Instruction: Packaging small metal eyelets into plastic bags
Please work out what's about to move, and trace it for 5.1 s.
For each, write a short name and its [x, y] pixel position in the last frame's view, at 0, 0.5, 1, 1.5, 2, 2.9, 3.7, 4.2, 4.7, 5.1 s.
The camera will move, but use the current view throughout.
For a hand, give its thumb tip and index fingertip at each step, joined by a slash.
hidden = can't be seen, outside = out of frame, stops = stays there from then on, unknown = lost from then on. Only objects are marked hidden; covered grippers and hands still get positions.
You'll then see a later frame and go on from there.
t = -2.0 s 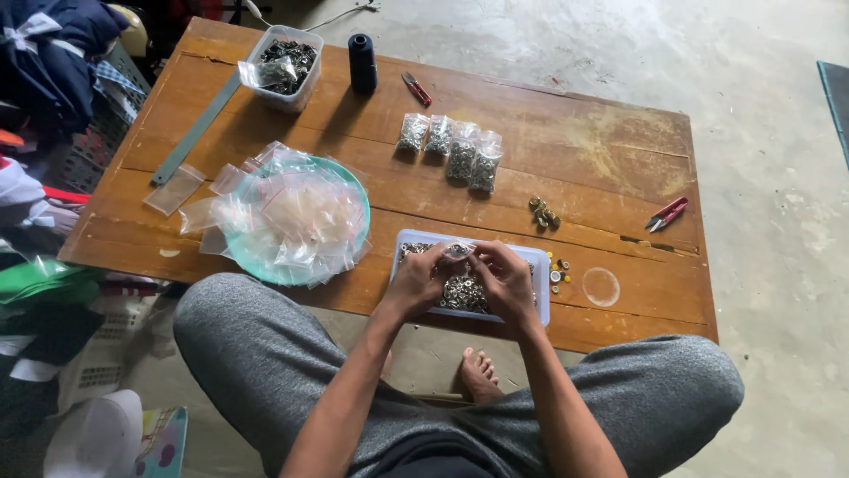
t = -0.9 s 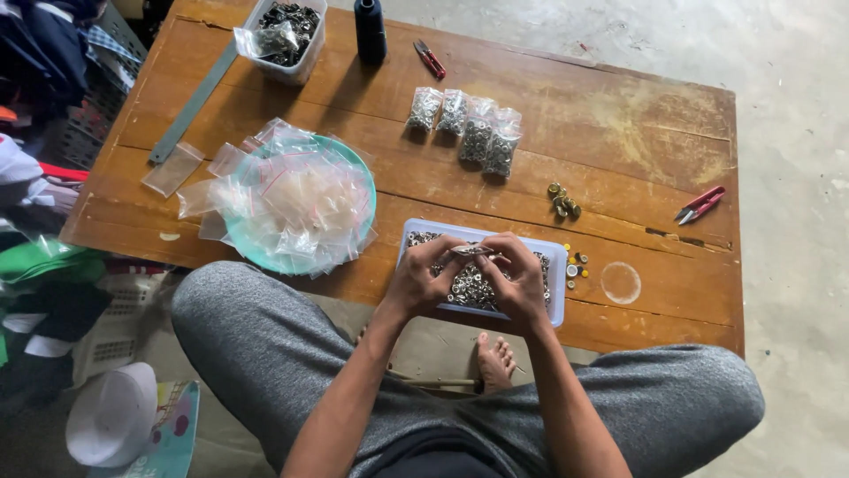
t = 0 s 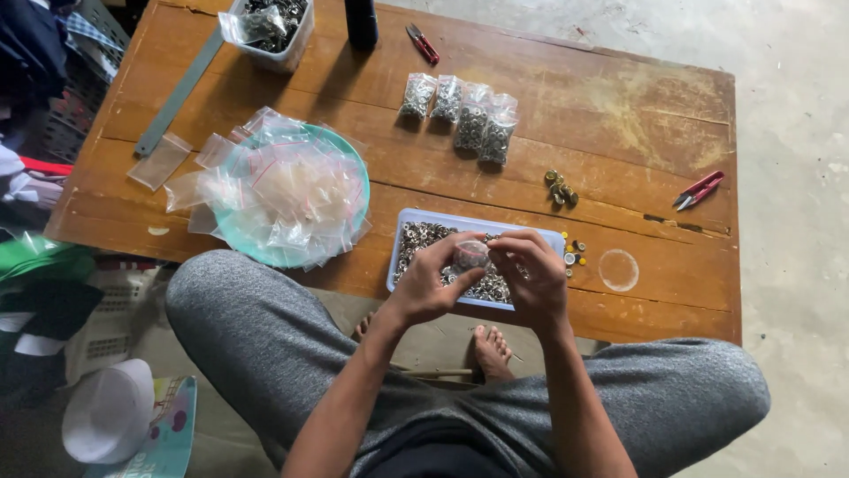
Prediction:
small clear zip bag filled with metal eyelets: [468, 256] [452, 247] [442, 231] [468, 252] [473, 259] [469, 256] stops
left hand: [487, 266]/[488, 233] [469, 264]/[460, 239] [467, 249]/[456, 226] [480, 263]/[470, 250] [476, 270]/[477, 249] [476, 275]/[476, 248] [475, 276]/[474, 251] [464, 268]/[471, 254] [477, 266]/[480, 245] [476, 261]/[479, 248]
right hand: [491, 251]/[489, 243] [509, 255]/[503, 237] [497, 270]/[492, 259] [511, 248]/[502, 236] [498, 250]/[485, 241] [495, 241]/[482, 228] [482, 259]/[470, 240] [477, 265]/[467, 248] [485, 259]/[474, 241] [486, 258]/[480, 250]

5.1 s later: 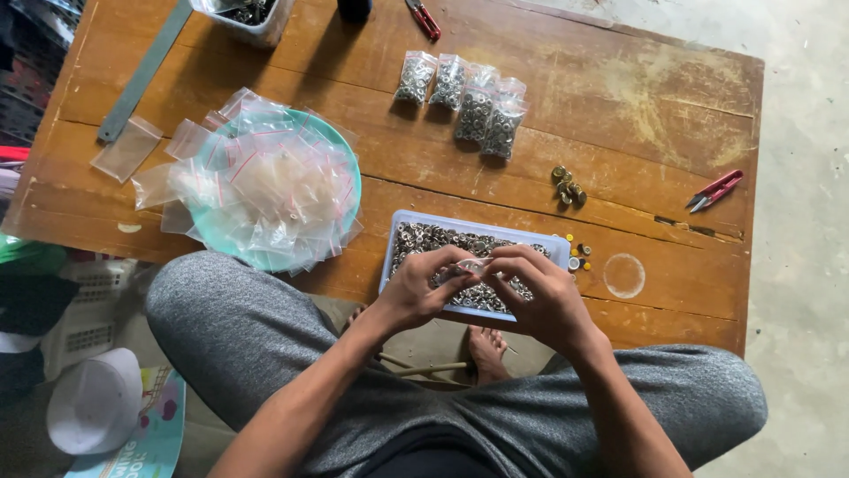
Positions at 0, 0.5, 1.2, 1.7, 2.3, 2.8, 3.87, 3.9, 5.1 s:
small clear zip bag filled with metal eyelets: [466, 271] [466, 271] [470, 280] [468, 272] [407, 235] [399, 213] [440, 99] stops
left hand: [477, 281]/[481, 266] [475, 270]/[487, 260] [477, 299]/[474, 282] [482, 284]/[482, 278] [439, 236]/[434, 226] [431, 210]/[427, 192] [390, 196]/[392, 169] [387, 193]/[389, 165] [252, 168]/[255, 153]
right hand: [488, 278]/[482, 271] [490, 271]/[480, 262] [487, 271]/[487, 262] [485, 260]/[487, 257] [431, 225]/[423, 217] [420, 190]/[410, 179] [449, 71]/[439, 60] [451, 69]/[440, 54] [523, 283]/[518, 248]

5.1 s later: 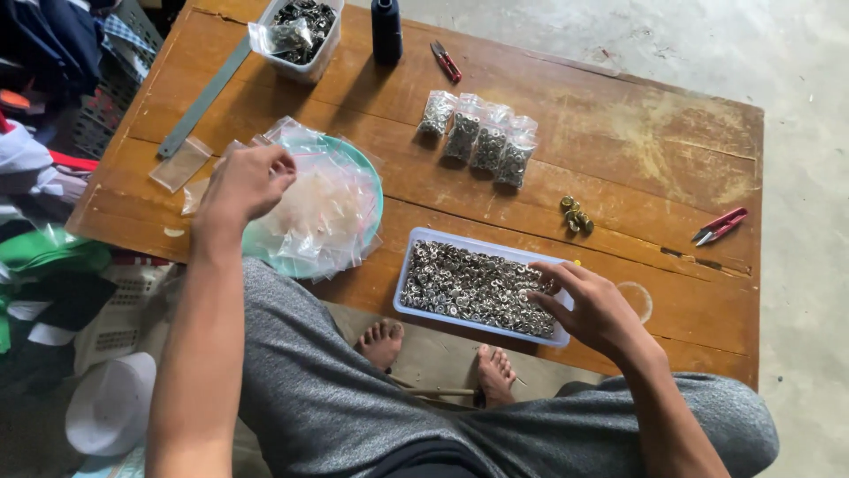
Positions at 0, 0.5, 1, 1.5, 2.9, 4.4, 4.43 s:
small clear zip bag: hidden [453, 271] [490, 277] [489, 275] [485, 285] [475, 291] [474, 289]
left hand: [292, 184]/[296, 171] [442, 256]/[464, 217] [501, 288]/[518, 251] [504, 288]/[506, 253] [496, 298]/[517, 265] [485, 306]/[489, 279] [484, 304]/[488, 277]
right hand: [534, 299]/[529, 265] [536, 292]/[528, 265] [510, 292]/[500, 276] [520, 293]/[505, 284] [498, 307]/[491, 298] [483, 312]/[467, 293] [485, 310]/[468, 291]

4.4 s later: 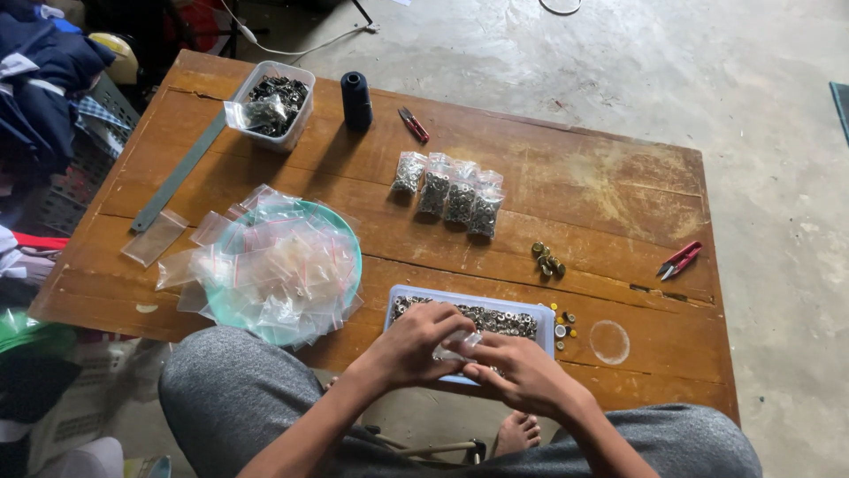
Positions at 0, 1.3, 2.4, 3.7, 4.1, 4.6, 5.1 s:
small clear zip bag: [456, 347] [454, 332] [458, 337] [462, 346] [450, 324] [455, 329] [459, 337]
left hand: [468, 361]/[469, 334] [467, 353]/[469, 312] [469, 354]/[468, 318] [484, 366]/[477, 324] [475, 337]/[466, 303] [479, 349]/[476, 298] [481, 358]/[482, 312]
right hand: [469, 368]/[451, 348] [485, 342]/[481, 347] [485, 342]/[474, 327] [492, 341]/[480, 342] [494, 340]/[481, 323] [482, 349]/[479, 346] [481, 345]/[485, 343]

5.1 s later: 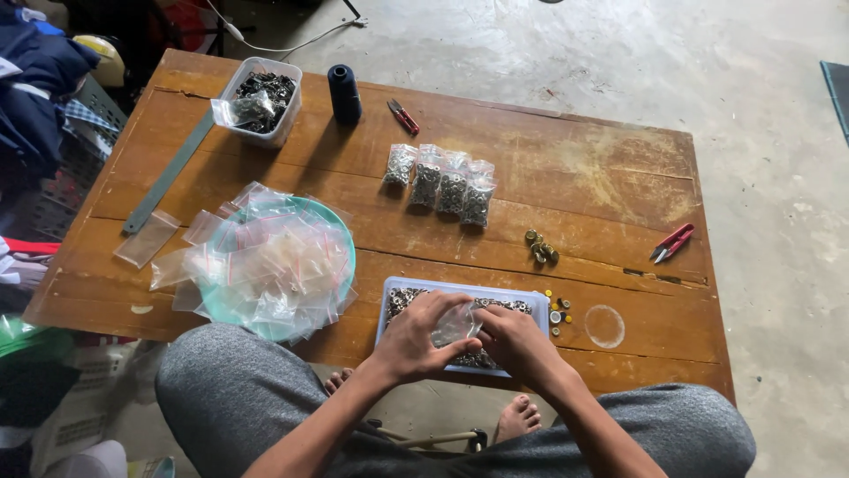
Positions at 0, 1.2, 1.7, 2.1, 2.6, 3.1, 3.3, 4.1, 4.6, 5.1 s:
left hand: [476, 344]/[476, 299] [472, 343]/[467, 309] [472, 347]/[468, 314] [473, 351]/[472, 317] [479, 352]/[473, 319] [483, 358]/[476, 321] [483, 359]/[477, 318] [486, 356]/[478, 320] [486, 354]/[477, 317] [485, 354]/[473, 323]
right hand: [476, 333]/[481, 331] [481, 327]/[474, 313] [483, 325]/[473, 313] [484, 327]/[473, 313] [485, 328]/[475, 313] [475, 332]/[475, 321] [475, 332]/[473, 316] [498, 300]/[482, 292] [490, 313]/[481, 276] [466, 330]/[463, 297]

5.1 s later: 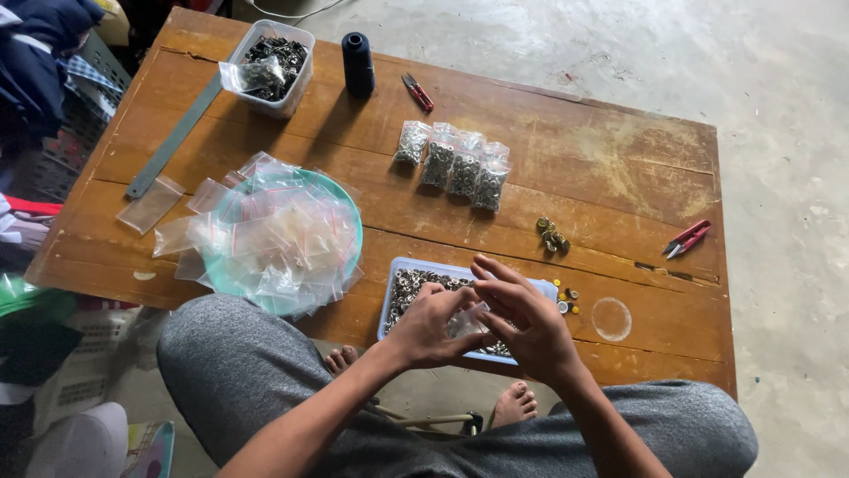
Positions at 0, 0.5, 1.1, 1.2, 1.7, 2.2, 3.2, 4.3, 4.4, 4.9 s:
small clear zip bag: [466, 321] [475, 323] [479, 324] [477, 324] [411, 254] [428, 261] [458, 294] [464, 295] [466, 295] [445, 299]
left hand: [492, 341]/[481, 309] [497, 345]/[489, 307] [496, 347]/[493, 307] [497, 347]/[493, 306] [429, 266]/[421, 233] [447, 276]/[438, 243] [477, 309]/[465, 273] [487, 311]/[485, 277] [486, 310]/[487, 272] [465, 314]/[462, 281]
right hand: [476, 316]/[475, 283] [495, 316]/[481, 291] [507, 313]/[491, 299] [516, 309]/[499, 295] [437, 302]/[412, 289] [460, 322]/[452, 312] [505, 307]/[502, 302] [506, 310]/[497, 304] [492, 315]/[486, 310] [501, 307]/[494, 301]

